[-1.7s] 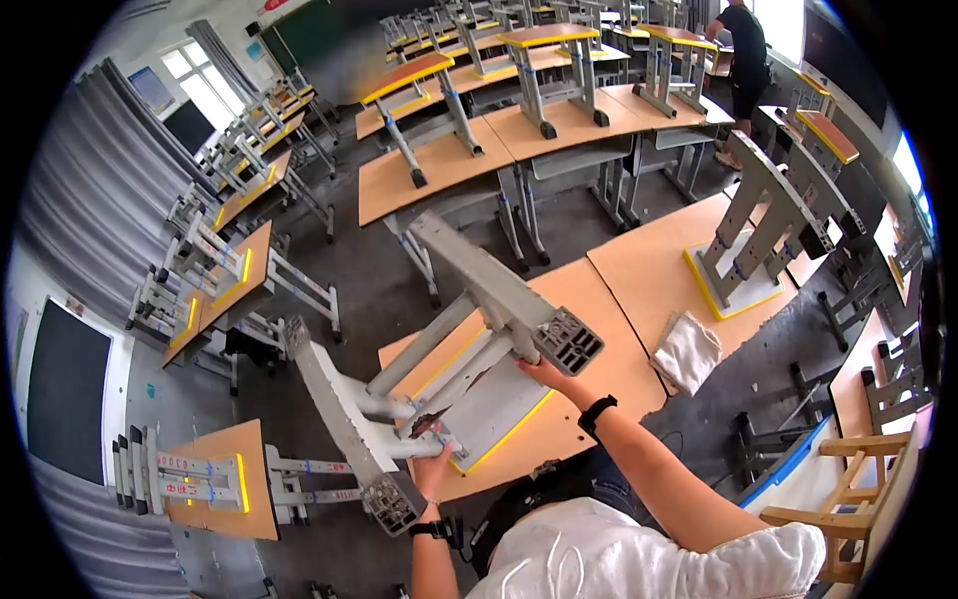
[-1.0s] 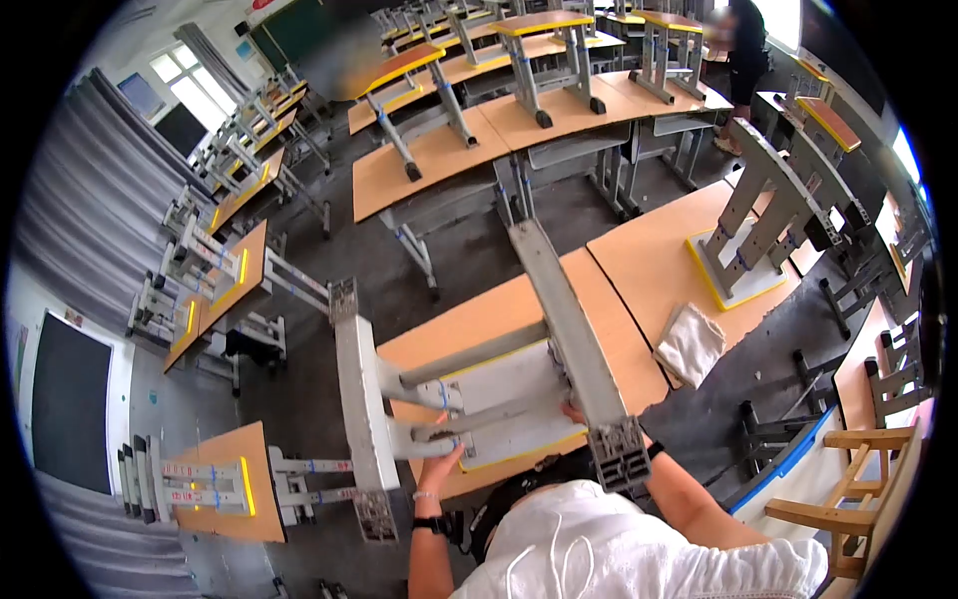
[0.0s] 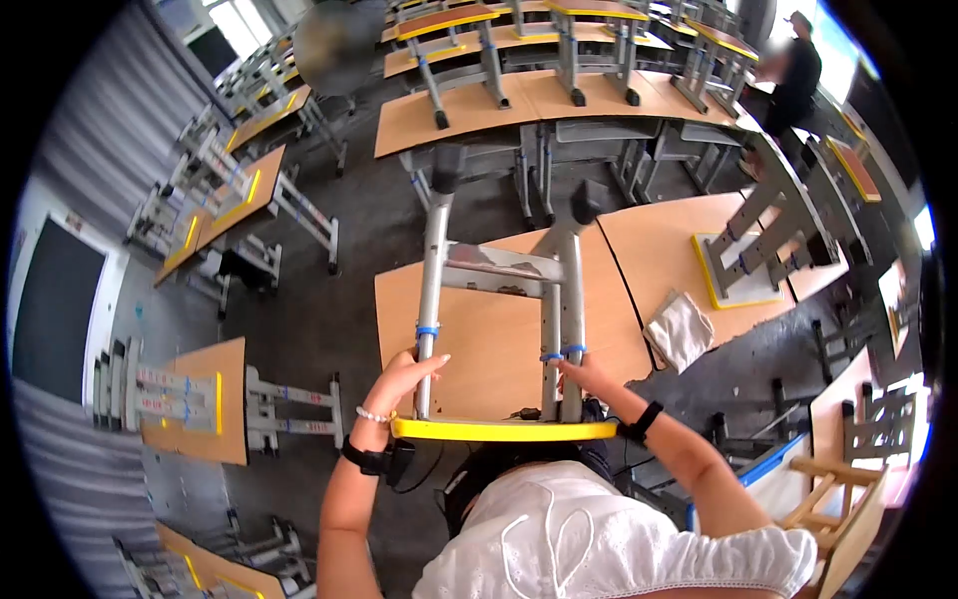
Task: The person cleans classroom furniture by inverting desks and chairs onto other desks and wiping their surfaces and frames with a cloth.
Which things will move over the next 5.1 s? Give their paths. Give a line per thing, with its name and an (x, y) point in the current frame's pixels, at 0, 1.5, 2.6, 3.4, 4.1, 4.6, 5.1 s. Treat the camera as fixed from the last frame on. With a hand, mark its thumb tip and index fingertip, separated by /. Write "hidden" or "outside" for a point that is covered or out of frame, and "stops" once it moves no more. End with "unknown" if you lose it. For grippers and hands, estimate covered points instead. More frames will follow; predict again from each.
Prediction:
grey metal stool with yellow-edged seat: (501, 322) (492, 270) (507, 301) (502, 288) stops
left hand: (446, 355)/(439, 368) (459, 330)/(452, 324) (463, 338)/(458, 330) (444, 408)/(430, 388) (456, 426)/(426, 392) unknown
right hand: (554, 360)/(563, 365) (569, 307)/(567, 295) (564, 314)/(569, 301) (563, 316)/(571, 298) (561, 308)/(567, 298) (561, 312)/(564, 302) (566, 314)/(565, 304)

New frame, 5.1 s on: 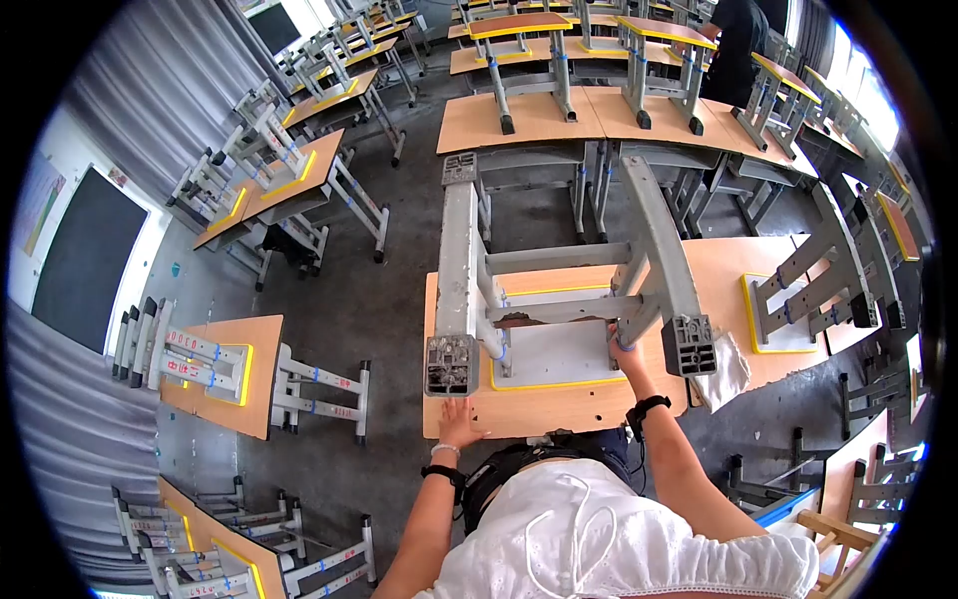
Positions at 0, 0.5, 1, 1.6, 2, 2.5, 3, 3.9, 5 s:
white cleaning cloth: (726, 373) (726, 373) (726, 373) (721, 366) (723, 304) (698, 322) (722, 316) (721, 331) (721, 331)
right hand: (614, 339)/(614, 329) (610, 341)/(612, 327) (615, 350)/(629, 328) (701, 387)/(723, 371) (707, 334)/(723, 307) (702, 360)/(698, 330) (719, 351)/(725, 323) (667, 402)/(661, 416) (663, 404)/(657, 417)

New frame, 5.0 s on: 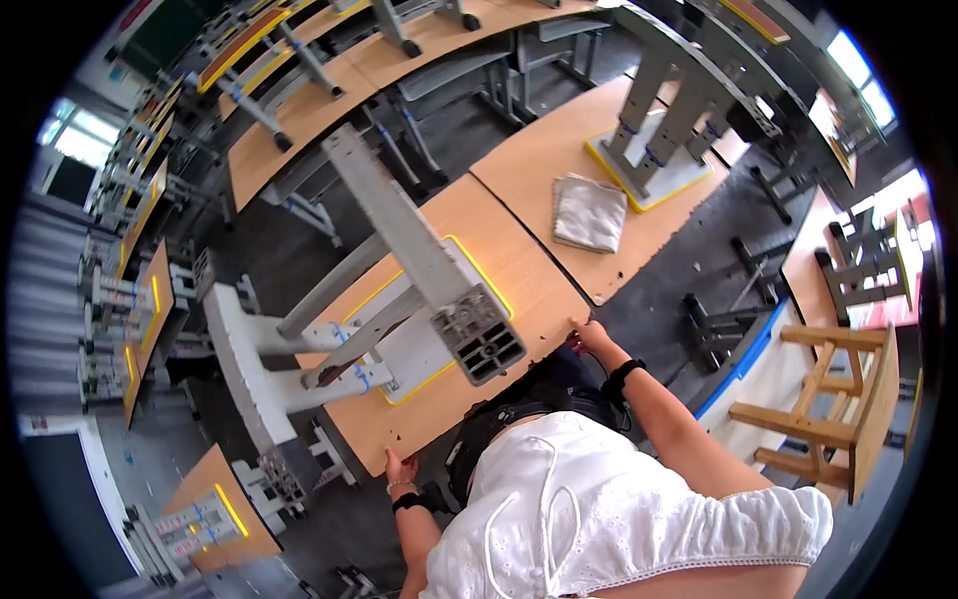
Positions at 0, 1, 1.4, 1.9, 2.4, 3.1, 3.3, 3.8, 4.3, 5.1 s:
white cleaning cloth: (588, 213) (588, 213) (588, 213) (588, 213) (588, 213) (590, 207) (589, 202) (557, 148) (566, 192) (658, 211)
wooden desk with chipped edge: (442, 322) (456, 296) stops
left hand: (384, 444)/(401, 443) (593, 337)/(589, 348) (582, 298)/(584, 300) (583, 295)/(586, 296) (587, 300)/(597, 293) (610, 238)/(592, 231) (622, 222)/(605, 197) (585, 170)/(578, 151) (583, 237)/(580, 216) (677, 251)/(674, 242)
right hand: (568, 318)/(572, 331) (712, 202)/(705, 213) (692, 192)/(686, 194) (697, 184)/(685, 192) (682, 209)/(678, 204) (680, 226)/(674, 220) (692, 242)/(693, 241) (647, 222)/(642, 217) (609, 234)/(594, 216) (680, 249)/(664, 233)

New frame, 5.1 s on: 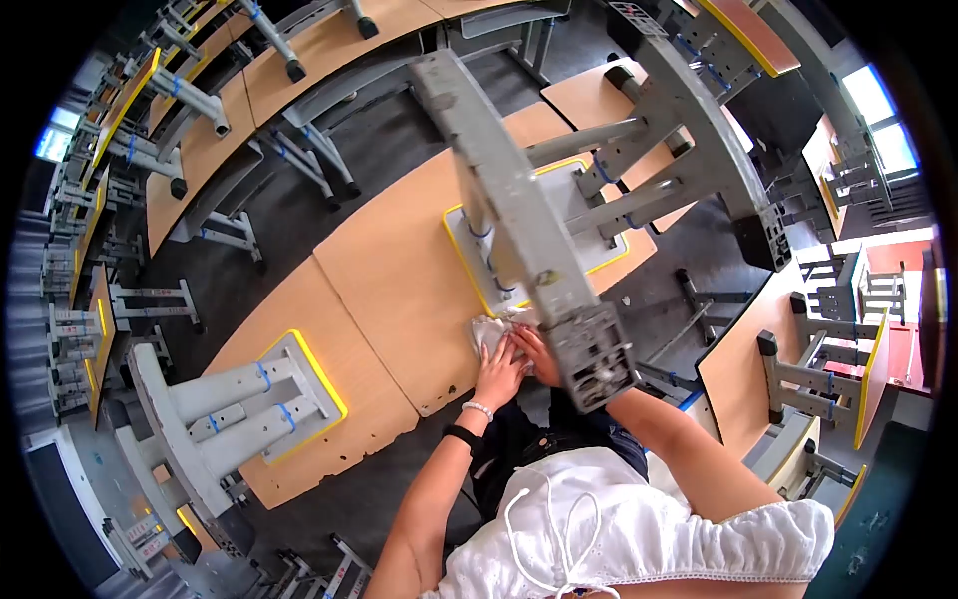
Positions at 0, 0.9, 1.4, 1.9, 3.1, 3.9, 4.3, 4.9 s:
white cleaning cloth: (500, 332) (706, 216) (735, 161) (677, 148) (728, 103) (728, 103) (728, 103) (723, 84)
grey yellow-edged stool with red markings: (576, 202) (576, 202) (576, 202) (576, 202) (572, 199) (535, 204) (526, 198) (526, 198)
left hand: (528, 369)/(532, 354) (631, 272)/(628, 273) (614, 248)/(618, 256) (607, 280)/(601, 280) (507, 272)/(487, 265) (478, 280)/(461, 272) (507, 346)/(479, 338) (645, 271)/(632, 263)
right hand: (532, 369)/(521, 340) (669, 274)/(650, 249) (705, 204)/(695, 194) (621, 213)/(609, 193) (625, 242)/(625, 228) (588, 211)/(586, 189) (617, 230)/(610, 204) (635, 193)/(617, 163)

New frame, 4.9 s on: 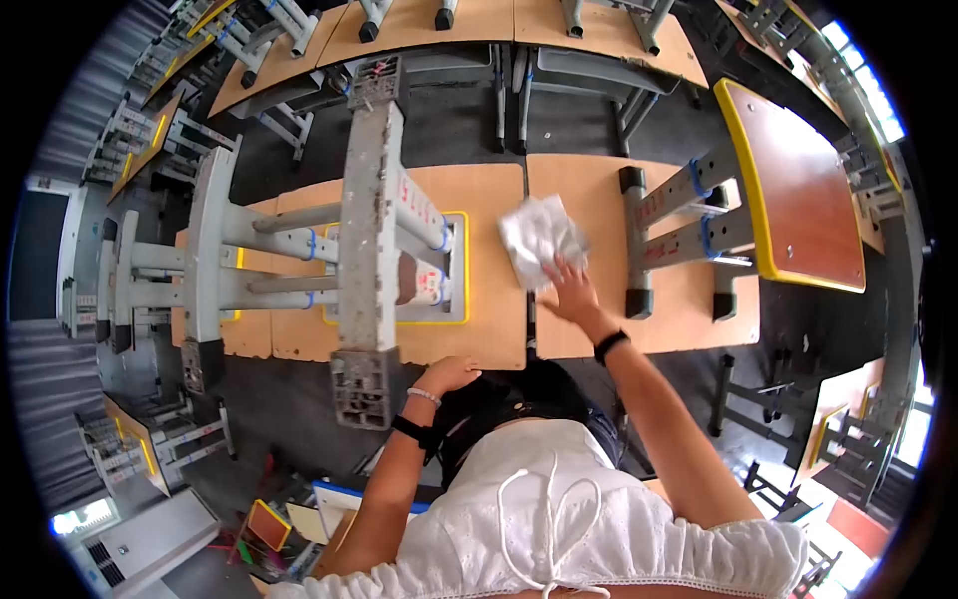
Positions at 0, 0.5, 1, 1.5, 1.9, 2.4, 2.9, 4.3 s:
white cleaning cloth: (542, 240) (644, 200) (609, 121) (640, 254) (632, 301) (587, 365) (773, 352) (843, 232)
left hand: (478, 378)/(479, 364) (585, 279)/(588, 251) (566, 192)/(560, 169) (575, 346)/(581, 316) (568, 347)/(576, 327) (509, 370)/(522, 343) (632, 385)/(654, 361) (676, 353)/(672, 339)
right hand: (542, 305)/(545, 265) (577, 312)/(593, 278) (563, 225)/(576, 193) (592, 367)/(592, 337) (586, 366)/(583, 320) (551, 368)/(530, 346) (666, 384)/(654, 365) (729, 242)/(731, 216)

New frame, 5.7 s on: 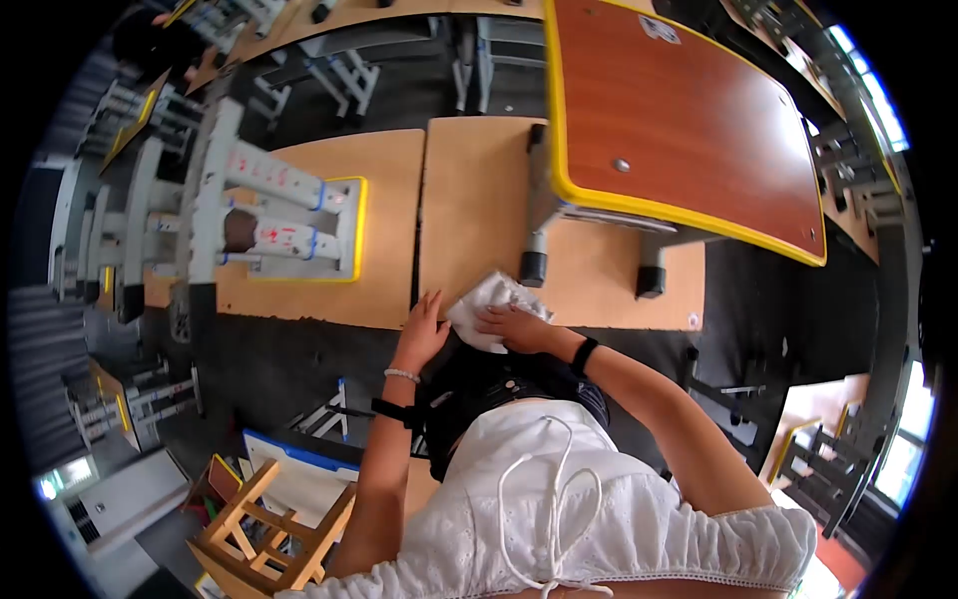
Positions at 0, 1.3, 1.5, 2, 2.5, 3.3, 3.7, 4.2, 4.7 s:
white cleaning cloth: (497, 310) (456, 166) (459, 134) (459, 138) (458, 261) (464, 234) stops
left hand: (447, 323)/(438, 290) (470, 192)/(471, 179) (469, 150)/(472, 144) (466, 151)/(471, 144) (482, 298)/(479, 264) (431, 328)/(424, 322) (433, 304)/(437, 308) (442, 322)/(447, 326) (444, 324)/(447, 324)
right hand: (506, 344)/(477, 330) (458, 209)/(453, 184) (450, 175)/(449, 151) (449, 177)/(447, 150) (492, 328)/(487, 310) (680, 323)/(665, 317) stops

